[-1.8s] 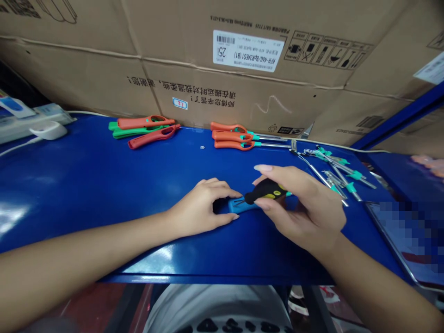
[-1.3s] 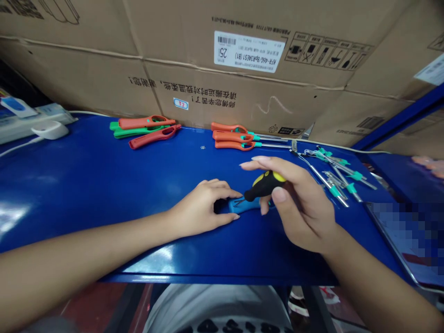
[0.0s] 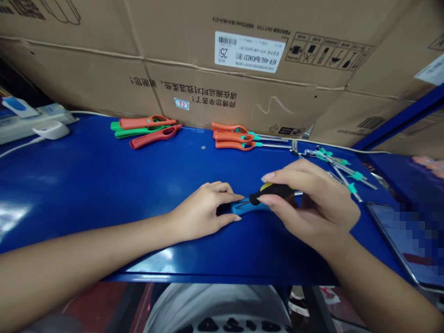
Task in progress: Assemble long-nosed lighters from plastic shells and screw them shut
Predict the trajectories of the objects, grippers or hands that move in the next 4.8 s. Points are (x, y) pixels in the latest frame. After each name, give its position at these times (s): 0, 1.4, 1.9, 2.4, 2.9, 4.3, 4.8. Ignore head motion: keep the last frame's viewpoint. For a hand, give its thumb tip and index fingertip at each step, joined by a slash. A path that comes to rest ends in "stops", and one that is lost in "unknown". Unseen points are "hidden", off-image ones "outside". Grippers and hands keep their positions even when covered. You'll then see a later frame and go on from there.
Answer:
black and yellow screwdriver: (272, 193) (264, 193) (324, 148) (315, 177) (312, 169) hidden hidden
blue long-nosed lighter: (247, 206) (245, 212) (252, 207) (234, 183) (243, 130) (246, 131) (246, 131)
left hand: (241, 218)/(245, 206) (240, 218)/(244, 212) (231, 216)/(237, 192) (216, 186)/(221, 180) (225, 132)/(226, 126) unknown
right hand: (261, 201)/(260, 180) (249, 208)/(253, 182) (305, 147)/(314, 145) (317, 189)/(306, 180) (308, 175)/(302, 173) (277, 176)/(281, 182) (275, 176)/(280, 183)

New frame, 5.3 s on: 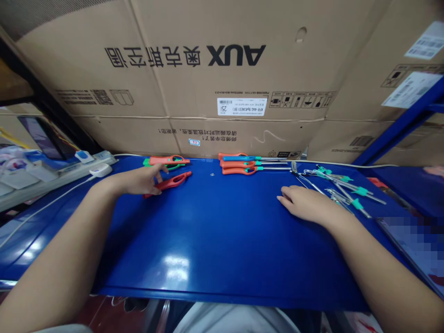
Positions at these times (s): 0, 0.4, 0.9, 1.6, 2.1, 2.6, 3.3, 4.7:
red lighter shell half: (200, 189) (229, 217) (243, 215) (247, 209) (254, 233) (251, 225) (253, 224) (256, 223)
red lighter shell half: (200, 192) (229, 220) (242, 218) (244, 204) (245, 205) (249, 206) (250, 206) (252, 203)
right hand: (279, 196)/(285, 202) (278, 199)/(284, 204) (252, 231)/(249, 214) (261, 201)/(259, 207) (263, 224)/(270, 226) (266, 218)/(262, 215) (268, 218)/(265, 217) (316, 169)/(316, 167)

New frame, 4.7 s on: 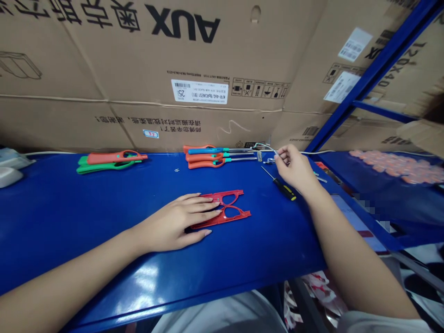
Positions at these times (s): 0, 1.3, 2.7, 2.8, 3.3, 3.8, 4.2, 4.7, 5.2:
red lighter shell half: (221, 217) (205, 214) (207, 214) (207, 215) (209, 215) (207, 216) (208, 217) stops
red lighter shell half: (219, 197) (204, 195) stops
metal nozzle tube with wires: (283, 157) (232, 195) (233, 203) (233, 204) (240, 208) (239, 209) (237, 211) (236, 213) (234, 214)
left hand: (207, 233)/(225, 213) (207, 220)/(206, 203) (202, 206)/(209, 202) (202, 206)/(209, 202) (202, 211)/(209, 207) (204, 211)/(209, 209) (205, 214)/(210, 210) stops
right hand: (276, 157)/(276, 156) (236, 199)/(233, 196) (236, 204)/(234, 206) (235, 204)/(234, 207) (237, 210)/(238, 212) (235, 212)/(237, 215) (236, 211)/(239, 216) (233, 211)/(239, 213) (224, 219)/(224, 218)

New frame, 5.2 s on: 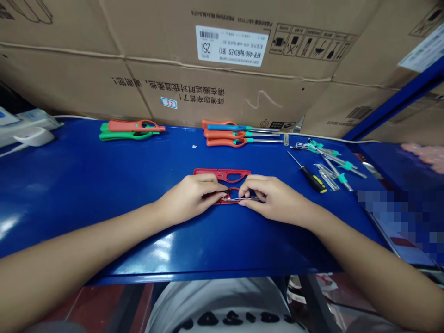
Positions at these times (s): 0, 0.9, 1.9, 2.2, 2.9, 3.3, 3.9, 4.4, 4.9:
metal nozzle tube with wires: (254, 198) (252, 197) (255, 194) (256, 194) (296, 184) (300, 186) (303, 184) (279, 193) (279, 193)
left hand: (223, 195)/(229, 193) (225, 197)/(231, 193) (223, 195)/(226, 197) (222, 201)/(225, 200) (220, 211)/(237, 198) (220, 209)/(242, 200) (221, 208)/(240, 200) (215, 201)/(233, 197) (215, 201)/(234, 197)
right hand: (242, 202)/(242, 201) (246, 203)/(243, 202) (245, 198)/(242, 198) (247, 198)/(243, 198) (245, 195)/(240, 195) (248, 194)/(245, 199) (249, 188)/(245, 193) (311, 152)/(311, 144) (311, 156)/(308, 148)

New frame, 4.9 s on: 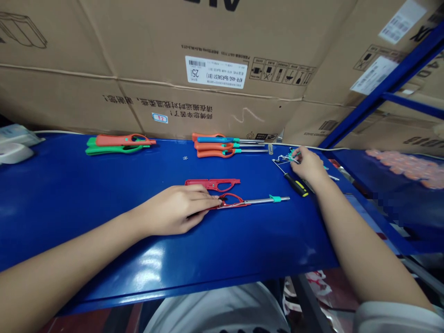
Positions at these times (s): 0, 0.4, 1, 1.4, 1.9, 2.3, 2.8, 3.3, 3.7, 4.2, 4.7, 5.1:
red lighter shell half: (222, 203) (222, 203) (222, 204) (221, 204) (216, 205) (213, 205) (212, 206) (213, 206) (213, 205) (213, 205) (221, 204) (223, 205)
teal trigger igniter: (293, 157) (284, 156) (266, 154) (252, 174) (234, 193) (232, 199) (229, 202) (227, 202) (227, 202) (226, 201) (230, 202) (230, 202)
left hand: (207, 211)/(225, 206) (207, 211)/(224, 207) (208, 211)/(226, 207) (212, 212)/(225, 204) (214, 210)/(220, 201) (216, 210)/(223, 199) (216, 211)/(225, 198) (216, 211)/(227, 197) (217, 210)/(227, 195) (216, 210)/(224, 199) (216, 209)/(231, 201) (217, 210)/(230, 201)
right hand: (293, 164)/(291, 157) (289, 165)/(289, 159) (274, 161)/(269, 161) (256, 180)/(257, 177) (243, 195)/(244, 197) (242, 200)/(242, 204) (238, 205)/(239, 209) (239, 204)/(239, 210) (238, 205)/(239, 210) (240, 205)/(236, 209) (234, 203)/(235, 206) (235, 200)/(236, 204)

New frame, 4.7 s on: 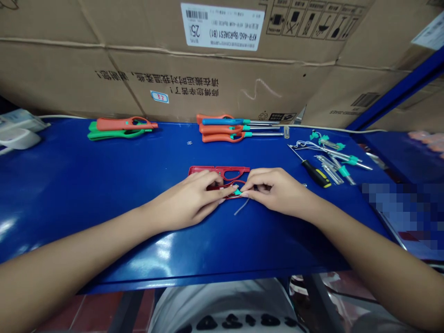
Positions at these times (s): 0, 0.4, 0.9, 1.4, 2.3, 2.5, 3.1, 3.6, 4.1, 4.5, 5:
red lighter shell half: (228, 194) (229, 195) (230, 194) (231, 194) (224, 194) (224, 193) (228, 190) (224, 191) (222, 184) stops
clear gas tank: hidden hidden hidden hidden hidden hidden hidden (249, 174) (230, 197) (229, 196) (219, 183)
left hand: (222, 200)/(238, 190) (223, 200)/(238, 190) (223, 198)/(238, 189) (223, 198)/(239, 188) (218, 200)/(228, 194) (217, 199)/(227, 194) (217, 195)/(228, 188) (221, 198)/(229, 188) (228, 205)/(236, 198) (226, 205)/(239, 198) (223, 188)/(226, 189)
right hand: (242, 193)/(243, 197) (243, 190)/(244, 194) (251, 191)/(250, 195) (255, 195)/(253, 200) (279, 158)/(272, 150) (313, 154)/(313, 151) (317, 153)/(317, 148) (255, 175)/(254, 166) (239, 203)/(228, 193) (244, 196)/(234, 191) (241, 193)/(234, 191)

